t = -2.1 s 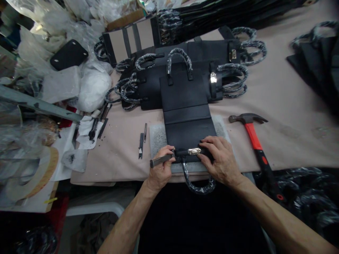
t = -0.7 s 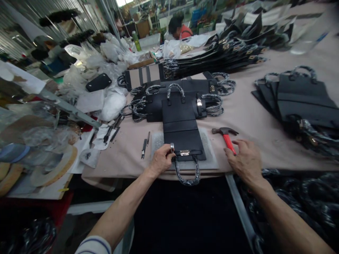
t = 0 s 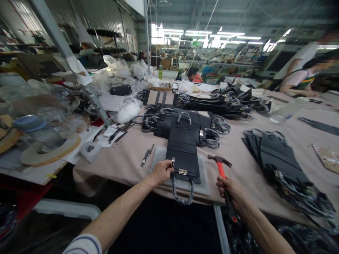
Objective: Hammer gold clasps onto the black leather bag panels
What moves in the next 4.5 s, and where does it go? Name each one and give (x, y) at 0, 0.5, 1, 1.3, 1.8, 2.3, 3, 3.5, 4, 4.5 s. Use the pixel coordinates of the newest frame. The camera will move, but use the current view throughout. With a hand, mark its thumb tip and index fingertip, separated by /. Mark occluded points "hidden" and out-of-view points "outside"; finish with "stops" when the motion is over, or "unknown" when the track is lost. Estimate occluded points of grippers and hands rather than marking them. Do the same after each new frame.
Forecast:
red and black claw hammer: (224, 181) (211, 156) (222, 169) (227, 177) (230, 183) stops
two-pronged steel punch: (173, 163) (174, 163) (172, 164) (172, 163) (169, 163) (168, 162) (177, 161) (184, 165) stops
left hand: (172, 169)/(175, 168) (172, 169)/(174, 169) (172, 169)/(175, 168) (173, 169)/(175, 166) (172, 168)/(174, 166) (172, 168)/(173, 166) (187, 166)/(185, 164) (192, 170)/(192, 168) stops
right hand: (217, 174)/(221, 179) (211, 170)/(215, 174) (221, 175)/(226, 184) (222, 177)/(224, 178) (193, 177)/(194, 168) (192, 176)/(193, 168) (201, 180)/(200, 175) (199, 180)/(198, 173) (200, 184)/(194, 179) (200, 184)/(193, 177)

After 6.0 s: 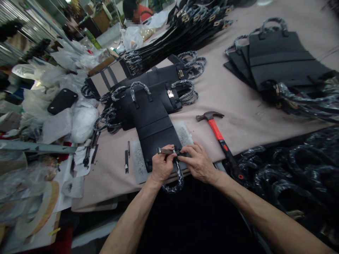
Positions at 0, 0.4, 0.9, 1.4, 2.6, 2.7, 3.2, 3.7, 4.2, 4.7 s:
red and black claw hammer: (220, 139) (219, 139) (225, 138) hidden (213, 140) stops
two-pronged steel punch: (166, 151) (172, 149) (174, 148) (175, 146) (168, 145) (158, 141) (108, 154) (110, 160) (109, 163) (109, 163)
left hand: (173, 153)/(174, 150) (175, 153)/(177, 149) (175, 154)/(177, 151) (176, 154)/(177, 152) (173, 151)/(175, 148) (168, 145)/(169, 144) (117, 151)/(118, 154) (115, 163)/(116, 164) (159, 164)/(156, 163) (148, 168)/(155, 166)
right hand: (186, 161)/(177, 159) (216, 147)/(219, 139) (214, 145)/(217, 152) unknown

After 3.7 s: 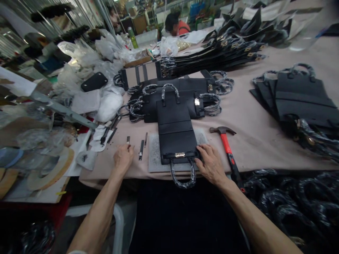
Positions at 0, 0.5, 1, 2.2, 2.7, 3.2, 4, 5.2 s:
flat dark notched chisel: (141, 150) (141, 150) (141, 150) (141, 150) (140, 148) (147, 145) (168, 149) (172, 149)
left hand: (134, 147)/(133, 148) (174, 159)/(172, 157) (164, 159)/(170, 159) (138, 149)/(137, 149) (142, 153)/(140, 153) (152, 147)/(148, 145) (173, 152)/(172, 149) (175, 153)/(177, 151)
right hand: (196, 158)/(196, 147) (189, 157)/(188, 155) (187, 156)/(185, 157) (188, 160)/(186, 159) stops

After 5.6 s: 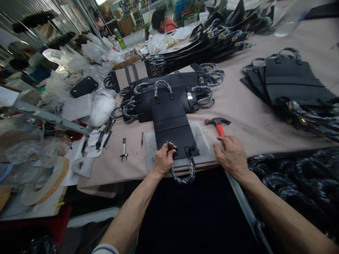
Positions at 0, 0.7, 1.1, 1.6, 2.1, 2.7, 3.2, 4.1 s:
red and black claw hammer: (223, 138) (223, 147) (221, 136) (206, 149) (212, 142) (223, 144) stops
flat dark notched chisel: (170, 145) (169, 144) (172, 146) (173, 148) (172, 147) (172, 148) (175, 152) (169, 147)
right hand: (215, 145)/(215, 139) (217, 144)/(217, 145) (213, 141)/(218, 149) (210, 156)/(218, 163) (211, 149)/(220, 157) (189, 154)/(187, 147) (187, 155)/(184, 148) (187, 155)/(184, 148)

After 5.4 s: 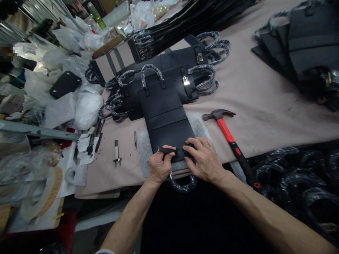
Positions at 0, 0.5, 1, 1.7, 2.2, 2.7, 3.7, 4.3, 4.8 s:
red and black claw hammer: (231, 140) (231, 140) (230, 140) (215, 158) (215, 168) (231, 129) (240, 136) stops
black leather bag panel with handles: (166, 119) (165, 120) (164, 122) (161, 126) (161, 126) (160, 124) stops
flat dark notched chisel: (167, 150) (169, 148) (172, 145) (174, 145) (175, 148) (173, 147) (126, 143) (126, 146) (126, 149)
thin round metal punch: (135, 140) (135, 140) (135, 140) (135, 140) (135, 140) (135, 140) (135, 140) (134, 137) (161, 145)
left hand: (172, 151)/(173, 148) (174, 152)/(176, 149) (175, 152)/(176, 149) (175, 153)/(177, 151) (176, 153)/(177, 151) (175, 154)/(177, 150) (128, 148)/(127, 147) (136, 142)/(134, 142) (165, 148)/(164, 147)
right hand: (187, 157)/(182, 149) (186, 157)/(182, 149) (227, 146)/(234, 137) (219, 183)/(231, 187) (223, 190)/(235, 193) (218, 142)/(221, 137) (182, 155)/(178, 144) stops

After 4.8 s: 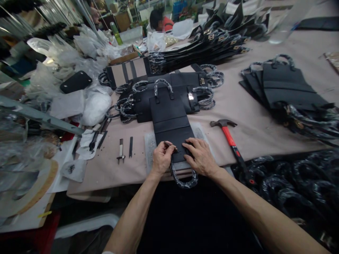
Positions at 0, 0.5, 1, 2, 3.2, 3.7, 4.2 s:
red and black claw hammer: (232, 144) (232, 144) (232, 144) (234, 147) (227, 139) (235, 147) (235, 147)
thin round metal punch: (169, 145) (173, 147) (174, 148) (177, 149) (177, 151) (162, 142) (148, 135)
left hand: (174, 146)/(172, 146) (174, 148)/(176, 149) (175, 149)/(177, 149) (179, 152)/(182, 152) (178, 151)/(183, 151) unknown
right hand: (186, 155)/(183, 145) (186, 155)/(183, 145) (186, 155)/(183, 145) (227, 138)/(229, 144) (226, 142)/(222, 141) unknown

